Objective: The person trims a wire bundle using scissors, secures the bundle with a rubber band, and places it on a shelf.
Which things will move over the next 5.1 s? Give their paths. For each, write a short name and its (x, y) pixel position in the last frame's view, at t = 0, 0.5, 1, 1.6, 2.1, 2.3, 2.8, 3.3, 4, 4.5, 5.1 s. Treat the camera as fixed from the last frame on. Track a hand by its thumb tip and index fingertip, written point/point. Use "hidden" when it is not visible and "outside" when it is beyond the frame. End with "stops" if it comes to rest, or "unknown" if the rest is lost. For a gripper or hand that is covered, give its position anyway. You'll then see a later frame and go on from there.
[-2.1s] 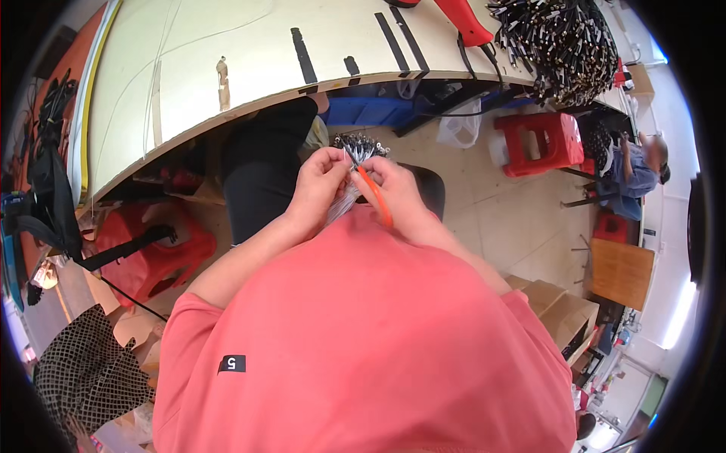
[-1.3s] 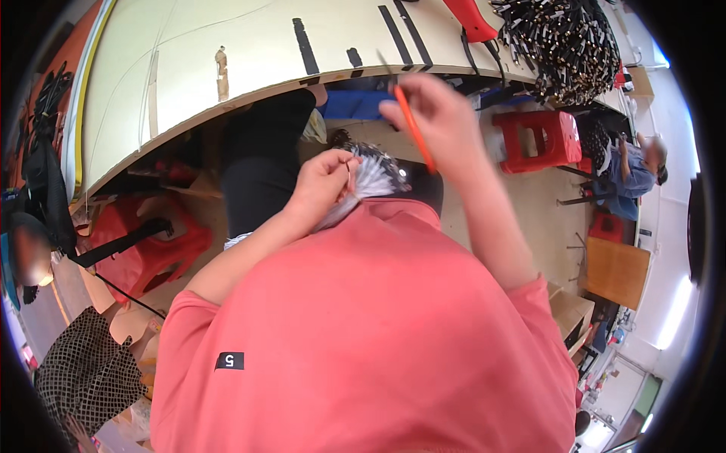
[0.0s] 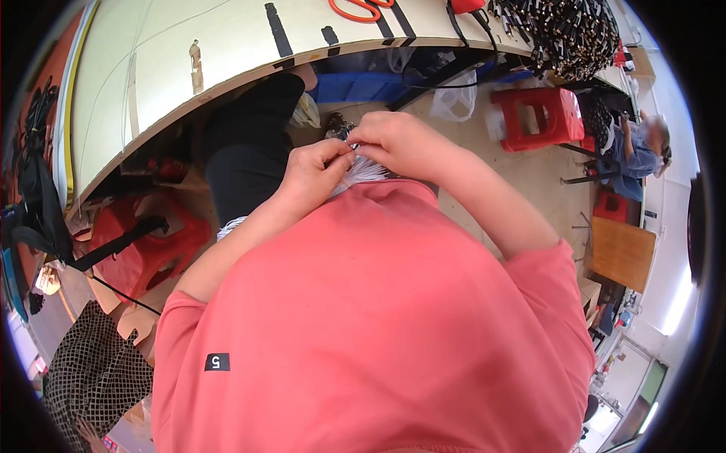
bundle of white wires with ring terminals: (364, 169) (361, 170) (359, 171) (361, 164) (362, 170) (363, 172) (364, 166) (361, 172) (328, 182) (341, 173) (341, 190)
single white wire: hidden hidden hidden hidden hidden hidden hidden hidden (338, 160) (415, 121) (497, 133)
left hand: (350, 157)/(350, 154) (351, 160)/(349, 157) (349, 158)/(350, 156) (346, 154)/(347, 157) (354, 156)/(355, 155) (357, 154)/(357, 158) (349, 153)/(354, 157) (350, 151)/(356, 155) (327, 206)/(316, 189) (315, 222)/(298, 212) (301, 231)/(289, 218)
right hand: (363, 147)/(357, 138) (362, 148)/(358, 145) (361, 150)/(363, 145) (377, 116)/(376, 109) (365, 144)/(361, 139) (364, 140)/(365, 136) (464, 25)/(464, 32) (363, 141)/(362, 144) (341, 130)/(339, 147) (468, 48)/(466, 61) (648, 139)/(648, 144)

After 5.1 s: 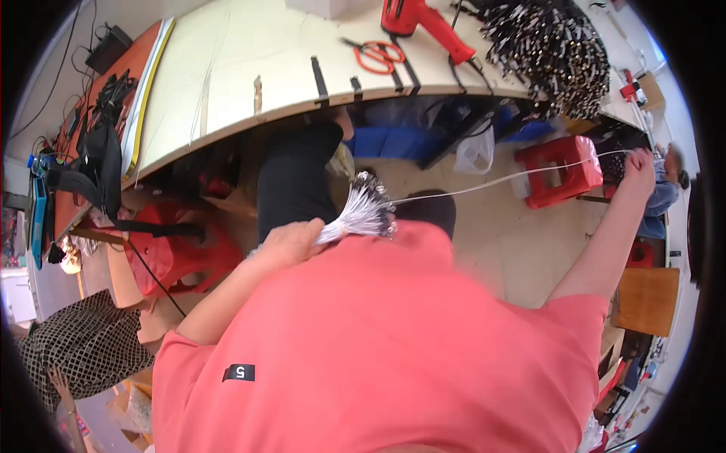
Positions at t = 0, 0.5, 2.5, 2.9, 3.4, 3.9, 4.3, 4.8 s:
bundle of white wires with ring terminals: (362, 214) (358, 222) (366, 177) (362, 175) (361, 179) (359, 183) stops
single white wire: (510, 177) (594, 333) (272, 56) stops
left hand: (323, 246)/(314, 234) (351, 235)/(342, 223) (367, 197)/(342, 150) (353, 180)/(333, 156) (354, 172)/(355, 166) (342, 171)/(350, 172) (338, 171)/(345, 174) (339, 173)/(344, 174)

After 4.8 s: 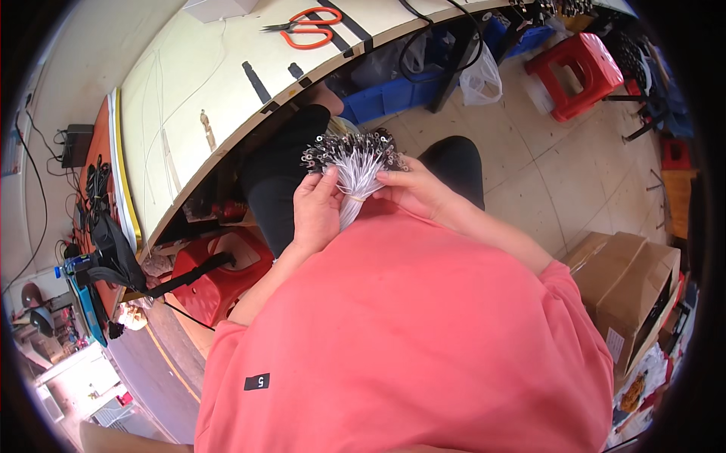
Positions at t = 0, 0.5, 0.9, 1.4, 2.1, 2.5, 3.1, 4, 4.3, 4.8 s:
bundle of white wires with ring terminals: (356, 172) (358, 172) (366, 175) (371, 186) (372, 187) (372, 186) (373, 184) (380, 190) stops
left hand: (329, 168)/(336, 167) (334, 168)/(340, 167) (345, 165)/(351, 169) (347, 170)/(355, 174) (348, 170)/(355, 175) (346, 170)/(352, 173) (350, 169)/(355, 174) (355, 170)/(362, 175) stops
right hand: (382, 172)/(372, 158) (383, 172)/(373, 161) (392, 157)/(396, 121) (386, 173)/(375, 141) (385, 168)/(377, 146) (387, 169)/(377, 149) (389, 170)/(376, 141) (381, 171)/(372, 149) (382, 172)/(376, 155) (382, 170)/(384, 162)

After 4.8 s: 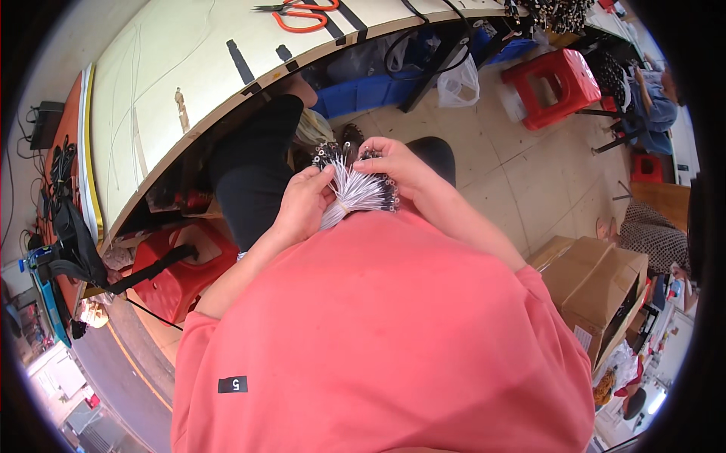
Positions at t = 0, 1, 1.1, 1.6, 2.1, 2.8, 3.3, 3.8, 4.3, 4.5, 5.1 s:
left hand: (330, 165)/(335, 172) (337, 167)/(346, 172) (338, 167)/(346, 172) (351, 171)/(350, 170) (347, 171)/(350, 168) (342, 169)/(345, 168) (334, 168)/(339, 166) (337, 171)/(338, 164) (341, 173)/(338, 164) (341, 171)/(337, 163) (346, 175)/(351, 170)

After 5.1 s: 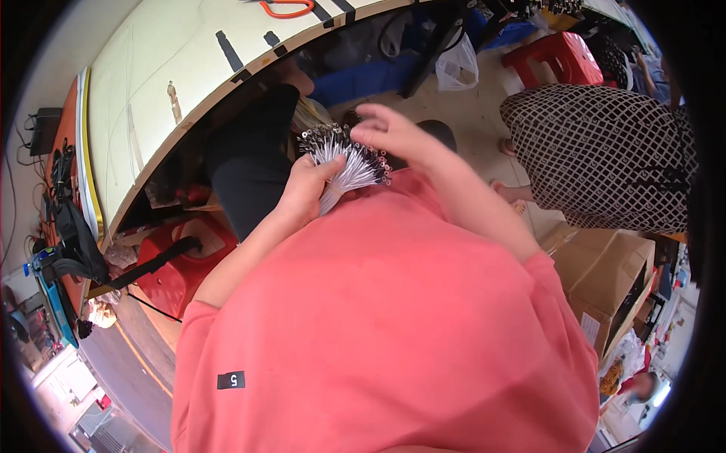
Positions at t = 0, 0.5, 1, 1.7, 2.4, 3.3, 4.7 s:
bundle of white wires with ring terminals: (345, 162) (339, 160) (337, 158) (336, 158) (356, 177) (363, 202) (350, 162)
left hand: (345, 159)/(350, 154) (330, 151)/(338, 148) (326, 149)/(335, 147) (345, 155)/(340, 142) (353, 172)/(350, 160) (357, 194)/(361, 193) (351, 153)/(354, 146)
right hand: (352, 132)/(357, 111) (353, 154)/(345, 131) (356, 153)/(351, 119) (357, 152)/(352, 121) (378, 169)/(375, 144) (385, 197)/(383, 167) (363, 148)/(364, 146)

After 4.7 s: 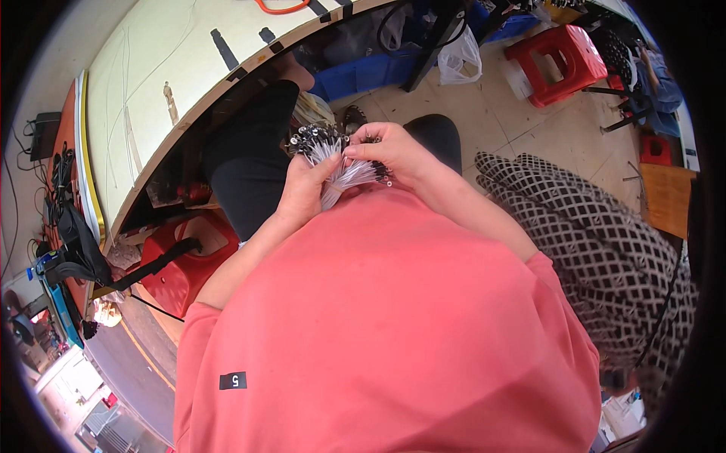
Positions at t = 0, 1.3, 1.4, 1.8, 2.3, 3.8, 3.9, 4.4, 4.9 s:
left hand: (339, 155)/(342, 148) (348, 172)/(338, 149) (345, 170)/(336, 148) (333, 165)/(329, 149) (333, 164)/(330, 148) (334, 167)/(329, 150) (334, 168)/(329, 150) (345, 169)/(335, 149) (334, 168)/(325, 149)
right hand: (351, 150)/(352, 147) (356, 170)/(352, 138) stops

